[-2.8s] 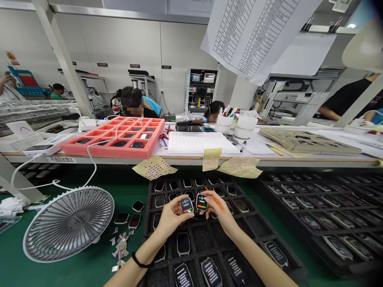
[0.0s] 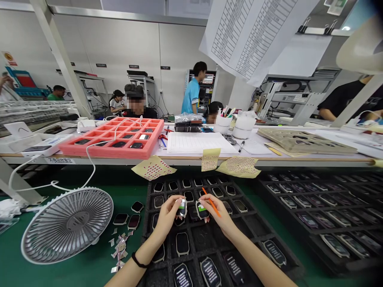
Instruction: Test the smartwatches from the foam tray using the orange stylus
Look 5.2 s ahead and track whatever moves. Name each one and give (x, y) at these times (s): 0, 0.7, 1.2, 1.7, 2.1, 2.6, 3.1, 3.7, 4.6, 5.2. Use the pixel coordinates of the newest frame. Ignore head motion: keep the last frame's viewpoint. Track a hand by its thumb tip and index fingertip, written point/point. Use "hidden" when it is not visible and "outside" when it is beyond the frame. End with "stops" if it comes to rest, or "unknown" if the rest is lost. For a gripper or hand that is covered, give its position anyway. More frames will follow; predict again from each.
orange stylus: (211, 202) (211, 201) (210, 201) (210, 202) (211, 202) (209, 202) (212, 202) (210, 203) (205, 204) (202, 206)
silver smartwatch: (183, 208) (182, 204) (182, 201) (182, 202) (183, 208) (182, 202) (181, 210) (182, 210) (189, 213) (189, 211)
silver smartwatch: (202, 210) (200, 206) (197, 203) (199, 205) (202, 208) (199, 205) (204, 210) (200, 206) (196, 211) (193, 210)
left hand: (183, 199)/(186, 199) (182, 200)/(184, 194) (183, 201)/(182, 191) (183, 200)/(183, 194) (185, 200)/(186, 200) (189, 206)/(184, 194) (186, 201)/(185, 203) (184, 200)/(187, 203) (192, 219)/(193, 204) (194, 217)/(193, 202)
right hand: (200, 201)/(200, 202) (201, 201)/(199, 198) (199, 202)/(197, 196) (199, 203)/(197, 198) (200, 201)/(199, 201) (196, 212)/(198, 198) (200, 201)/(201, 203) (196, 210)/(198, 199) (195, 205)/(192, 201) (193, 212)/(189, 200)

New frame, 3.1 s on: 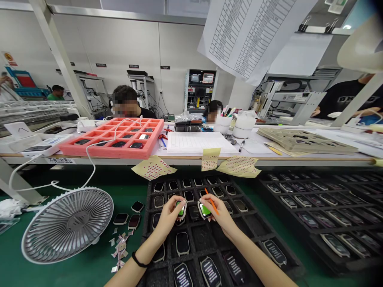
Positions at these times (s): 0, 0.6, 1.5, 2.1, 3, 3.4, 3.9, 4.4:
orange stylus: (212, 202) (210, 202) (205, 203) (202, 206) (206, 213) (206, 213) (205, 214) (218, 200)
silver smartwatch: (181, 210) (182, 210) (189, 213) (189, 211) (191, 217) (190, 217) (189, 216) (184, 207)
silver smartwatch: (204, 210) (201, 206) (196, 210) (193, 210) (197, 214) (196, 214) (195, 215) (189, 205)
left hand: (186, 201)/(185, 203) (184, 200)/(187, 203) (192, 219)/(193, 204) (194, 217)/(193, 202) (196, 222)/(198, 206) (197, 223)/(198, 207) (198, 226)/(197, 208) (192, 215)/(188, 197)
right hand: (200, 201)/(201, 203) (196, 210)/(198, 199) (195, 205)/(192, 201) (193, 212)/(189, 200) (193, 223)/(188, 203) (193, 222)/(187, 203) (194, 219)/(188, 205) (218, 192)/(202, 192)

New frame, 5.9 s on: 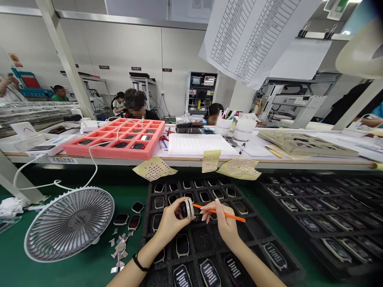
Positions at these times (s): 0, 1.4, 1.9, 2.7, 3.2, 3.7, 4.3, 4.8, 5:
orange stylus: (219, 212) (206, 211) (212, 207) (214, 205) (216, 208) (230, 233) (218, 269) (219, 272) (217, 275)
silver smartwatch: (186, 209) (188, 214) (186, 216) (185, 203) (185, 205) (203, 240) stops
silver smartwatch: (191, 207) (196, 211) (195, 211) (201, 208) (202, 203) (222, 238) (219, 236) stops
silver smartwatch: (182, 277) (182, 277) (182, 277) (182, 277) (182, 277) (182, 277) (185, 281) (186, 286) outside
silver smartwatch: (210, 273) (210, 273) (210, 273) (210, 273) (210, 273) (210, 273) (208, 276) (209, 280) (208, 283)
left hand: (192, 218)/(189, 200) (193, 220)/(195, 203) (196, 221)/(196, 203) (186, 203)/(184, 197) (187, 208)/(188, 205) (203, 235)/(204, 235) (179, 272)/(179, 274) (179, 264)/(184, 272) (185, 272)/(188, 278)
right hand: (215, 202)/(201, 211) (192, 214)/(204, 215) (199, 208)/(211, 211) (201, 205)/(212, 210) (201, 207)/(215, 213) (217, 229)/(233, 239) (208, 262)/(212, 274) (201, 268)/(198, 267) (203, 269)/(199, 273)

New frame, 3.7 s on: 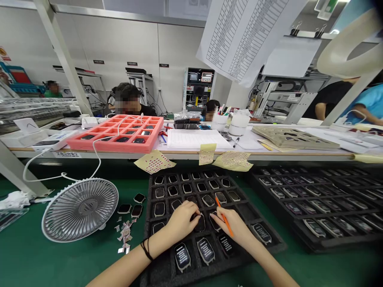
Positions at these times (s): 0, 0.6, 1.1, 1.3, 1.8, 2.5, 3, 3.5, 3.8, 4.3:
orange stylus: (223, 215) (212, 244) (213, 246) (211, 247) (216, 190) (206, 190) stops
silver smartwatch: (182, 257) (184, 257) (185, 260) (188, 262) (187, 222) (184, 197) stops
silver smartwatch: (206, 250) (204, 251) (204, 253) (203, 255) (204, 193) (196, 192) stops
left hand: (199, 218)/(200, 218) (179, 249)/(178, 251) (179, 242)/(183, 248) (183, 247)/(186, 252) (189, 208)/(189, 211) (184, 191)/(187, 188) (186, 195)/(188, 189) stops
right hand: (212, 212)/(226, 220) (203, 240)/(207, 248) (198, 243)/(195, 243) (199, 243)/(196, 247) (206, 186)/(199, 188) (197, 190)/(194, 185) (198, 191)/(194, 187) stops

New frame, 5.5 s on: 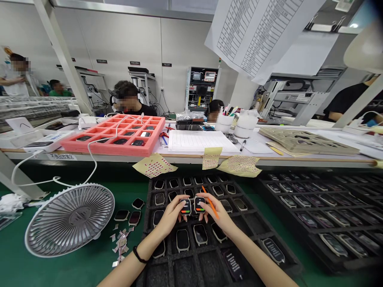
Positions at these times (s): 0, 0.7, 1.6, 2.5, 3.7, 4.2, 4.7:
left hand: (186, 201)/(190, 198) (190, 206)/(188, 195) (186, 201)/(189, 196) (189, 206)/(187, 194) (191, 210)/(190, 198) (188, 202)/(190, 203) (187, 203)/(186, 191)

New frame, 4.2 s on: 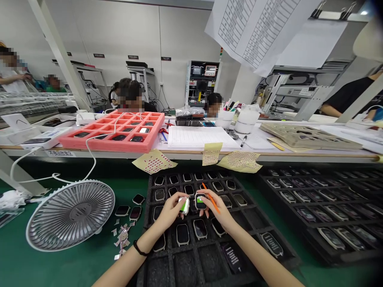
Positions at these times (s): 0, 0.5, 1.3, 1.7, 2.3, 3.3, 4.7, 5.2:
silver smartwatch: (184, 206) (184, 197) (181, 202) (180, 203) (180, 202) (180, 203) (180, 202) (186, 201)
left hand: (188, 197)/(189, 199) (186, 198)/(186, 187) (185, 194)/(186, 194) (183, 193)/(186, 195) (182, 193)/(186, 195) (182, 193)/(186, 195) (183, 193)/(186, 195) (192, 207)/(188, 187)

